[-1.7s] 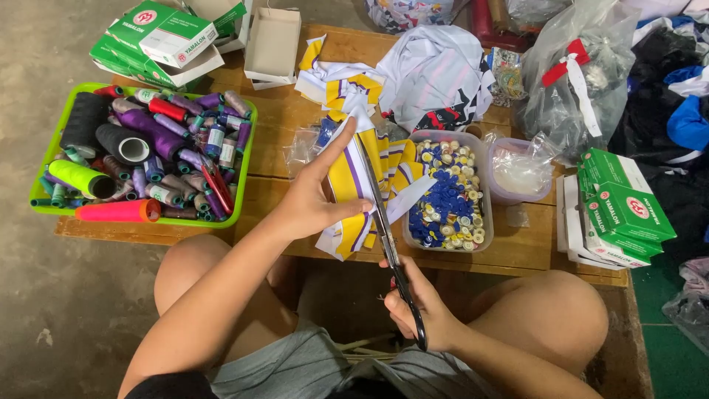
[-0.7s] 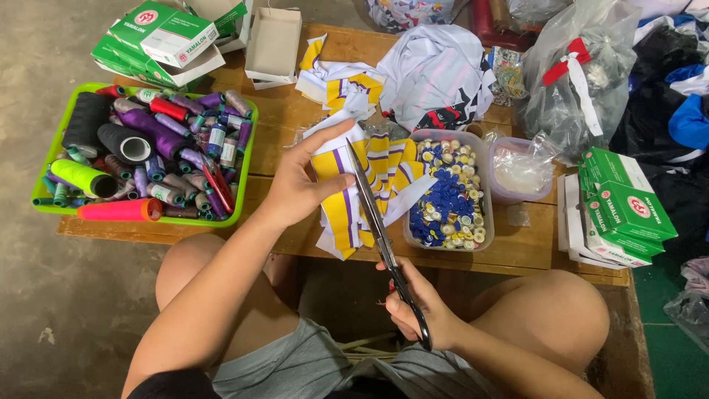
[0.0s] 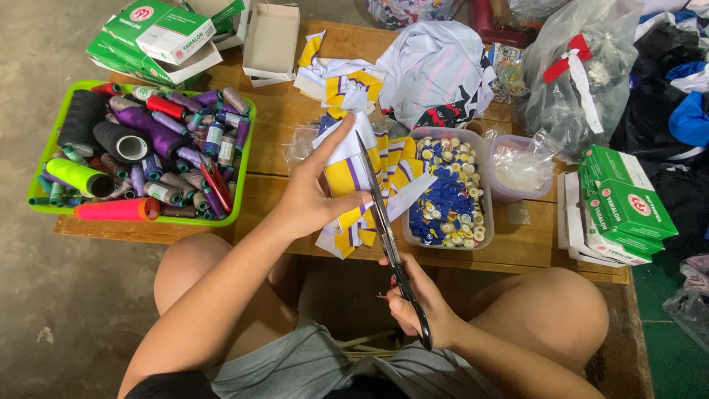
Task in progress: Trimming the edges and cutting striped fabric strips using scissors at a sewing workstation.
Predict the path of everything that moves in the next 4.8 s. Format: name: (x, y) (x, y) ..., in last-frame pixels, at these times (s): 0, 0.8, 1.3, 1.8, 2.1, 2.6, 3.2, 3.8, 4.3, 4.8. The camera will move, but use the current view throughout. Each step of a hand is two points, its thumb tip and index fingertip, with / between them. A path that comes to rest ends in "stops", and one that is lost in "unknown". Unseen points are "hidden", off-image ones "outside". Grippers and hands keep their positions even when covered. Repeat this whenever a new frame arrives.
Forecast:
black-handled tailor scissors: (389, 245) (388, 244) (388, 245) (389, 245) (388, 245) (390, 243) (395, 243) (401, 240) (399, 239) (383, 203)
narrow yellow striped fabric strip: (347, 181) (347, 181) (346, 187) (351, 184) (350, 184) (354, 188) (363, 199) (373, 204) (373, 207) (363, 200)
left hand: (369, 198)/(355, 122) (370, 199)/(358, 123) (358, 176)/(357, 126) (365, 189)/(358, 123) (363, 183)/(355, 120) (359, 160)/(363, 151) (360, 170)/(374, 160) (372, 185)/(384, 176) (373, 187)/(386, 178) (369, 164)/(374, 162)
right hand: (391, 300)/(377, 269) (383, 295)/(375, 271) (387, 297)/(375, 271) (388, 300)/(375, 270) (387, 300)/(375, 271) (389, 301)/(376, 268) (393, 304)/(380, 262) (399, 301)/(384, 255) (391, 294)/(382, 257) (378, 250)/(370, 224)

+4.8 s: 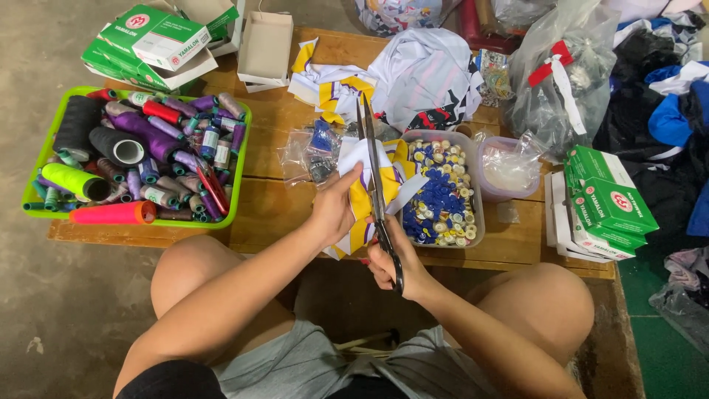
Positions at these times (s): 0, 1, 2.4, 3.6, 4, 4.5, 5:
black-handled tailor scissors: (378, 202) (367, 221) hidden hidden (357, 204) stops
narrow yellow striped fabric strip: (359, 199) (346, 190) (361, 252) (349, 221) (403, 244) (374, 7) (338, 82)
left hand: (364, 164)/(368, 163) (334, 143)/(342, 121) (324, 162)/(379, 153) (352, 189)/(353, 190) (338, 261)/(392, 228) (320, 223)/(318, 198) (318, 218)/(323, 188)
right hand: (373, 248)/(365, 223) (363, 246)/(369, 214) (358, 251)/(339, 251) (350, 246)/(340, 245) (381, 200)/(378, 222) outside (350, 125)/(353, 107)

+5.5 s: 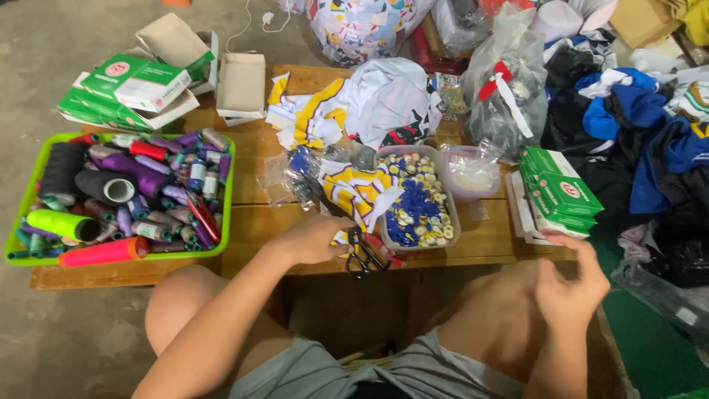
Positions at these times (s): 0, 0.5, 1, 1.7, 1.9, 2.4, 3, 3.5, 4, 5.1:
black-handled tailor scissors: (343, 219) (343, 219) (343, 219) (342, 222) (342, 220) (373, 238) (418, 186) (438, 180) (429, 179) (424, 194)
wide yellow, white and purple striped fabric panel: (359, 194) (359, 194) (359, 194) (359, 194) (359, 194) (353, 213) (353, 222) (373, 243) (376, 244) (373, 229)
left hand: (349, 248)/(355, 225) (348, 222)/(343, 223) (343, 231)/(333, 228) (333, 219)/(319, 225) (339, 223)/(324, 226) (347, 233)/(330, 225) (346, 197)/(359, 188) (382, 245)/(403, 241) (373, 286)/(384, 300) (342, 214)/(366, 208)
right hand: (554, 263)/(549, 239) (530, 332)/(531, 346) (588, 303)/(590, 306) (356, 274)/(366, 234) (356, 270)/(365, 234) (372, 288)/(389, 246) (393, 239)/(404, 217) (392, 224)/(399, 211) (416, 231)/(419, 211) (416, 230)/(415, 232)

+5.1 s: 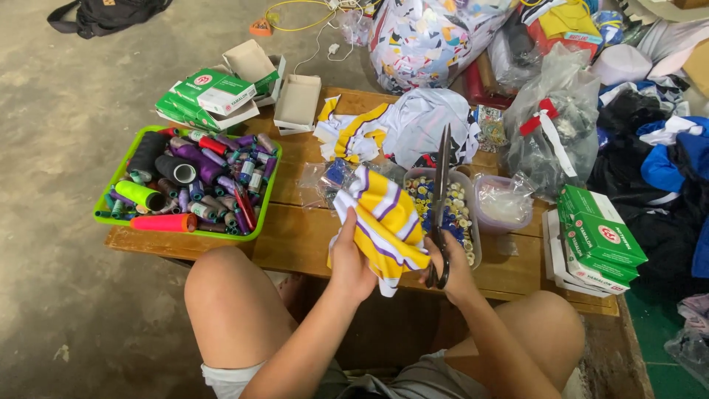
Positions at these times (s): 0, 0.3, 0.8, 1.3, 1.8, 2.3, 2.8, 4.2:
black-handled tailor scissors: (440, 206) (431, 202) (458, 190) (474, 124) (531, 82) (447, 183) (459, 182) (459, 188)
wide yellow, white and purple striped fabric panel: (382, 227) (403, 257) (373, 267) (394, 172) (422, 156) (428, 229) (430, 232) (426, 220)
left hand: (353, 204)/(377, 205) (380, 235)/(399, 242) (315, 319)/(311, 318) (311, 128)/(332, 122) (355, 257)/(357, 243) (377, 260)/(377, 261) (419, 205)/(406, 200) (442, 216)/(445, 193)
right hand: (424, 235)/(423, 238) (426, 247)/(422, 237) (432, 240)/(442, 226) (463, 144)/(463, 124) (502, 132)/(523, 100) (440, 224)/(447, 202) (443, 224)/(453, 203) (444, 228)/(433, 209)

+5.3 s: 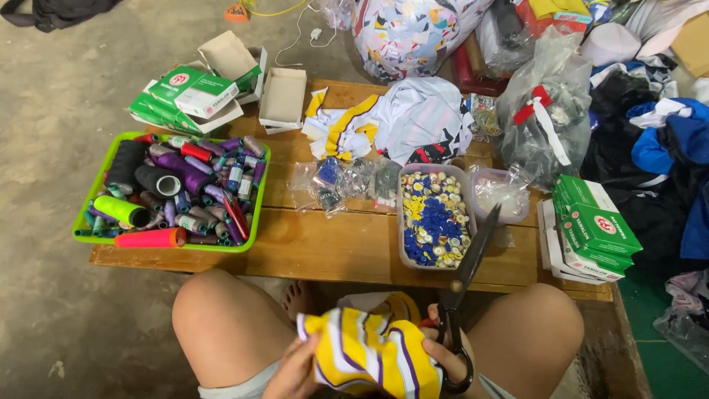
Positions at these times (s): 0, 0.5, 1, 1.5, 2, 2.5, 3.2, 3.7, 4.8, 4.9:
black-handled tailor scissors: (459, 286) (432, 303) (412, 316) (550, 34) (608, 136) (515, 217) (518, 232) (532, 219) (392, 363) (392, 359)
wide yellow, white and purple striped fabric panel: (371, 349) (357, 350) (343, 350) (329, 88) (401, 129) (399, 192) (404, 198) (402, 188) (394, 192) (393, 190)

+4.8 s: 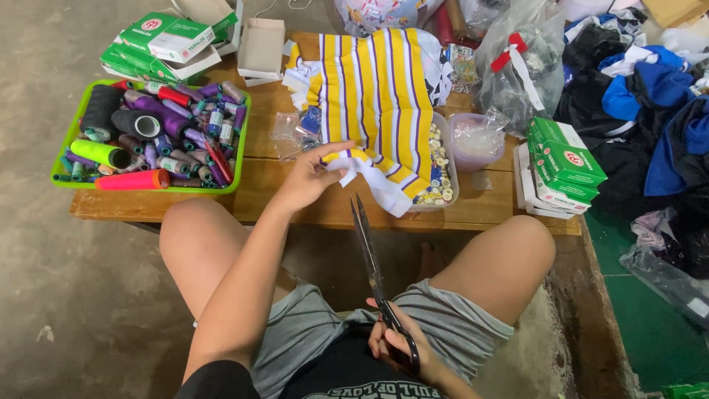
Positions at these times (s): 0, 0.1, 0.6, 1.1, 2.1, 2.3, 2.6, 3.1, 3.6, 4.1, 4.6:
black-handled tailor scissors: (377, 283) (377, 279) (377, 278) (376, 277) (375, 263) (395, 261) (454, 268) (467, 265) (466, 259) (390, 275) (370, 267)
left hand: (346, 170)/(355, 145) (342, 171)/(355, 150) (348, 181)/(356, 151) (350, 184)/(358, 147) (358, 194)/(364, 157) (352, 186)/(351, 148) (357, 181)/(355, 140) (352, 185)/(354, 146) (354, 189)/(357, 147) (339, 174)/(337, 132) (340, 187)/(341, 137)
right hand: (386, 330)/(367, 299) (385, 329)/(369, 297) (385, 329)/(370, 295) (384, 332)/(367, 293) (372, 314)/(367, 277) (400, 306)/(390, 272) (456, 305)/(433, 272) (475, 300)/(441, 265) (474, 294)/(441, 260) (396, 290)/(406, 337) (377, 325)/(365, 278)

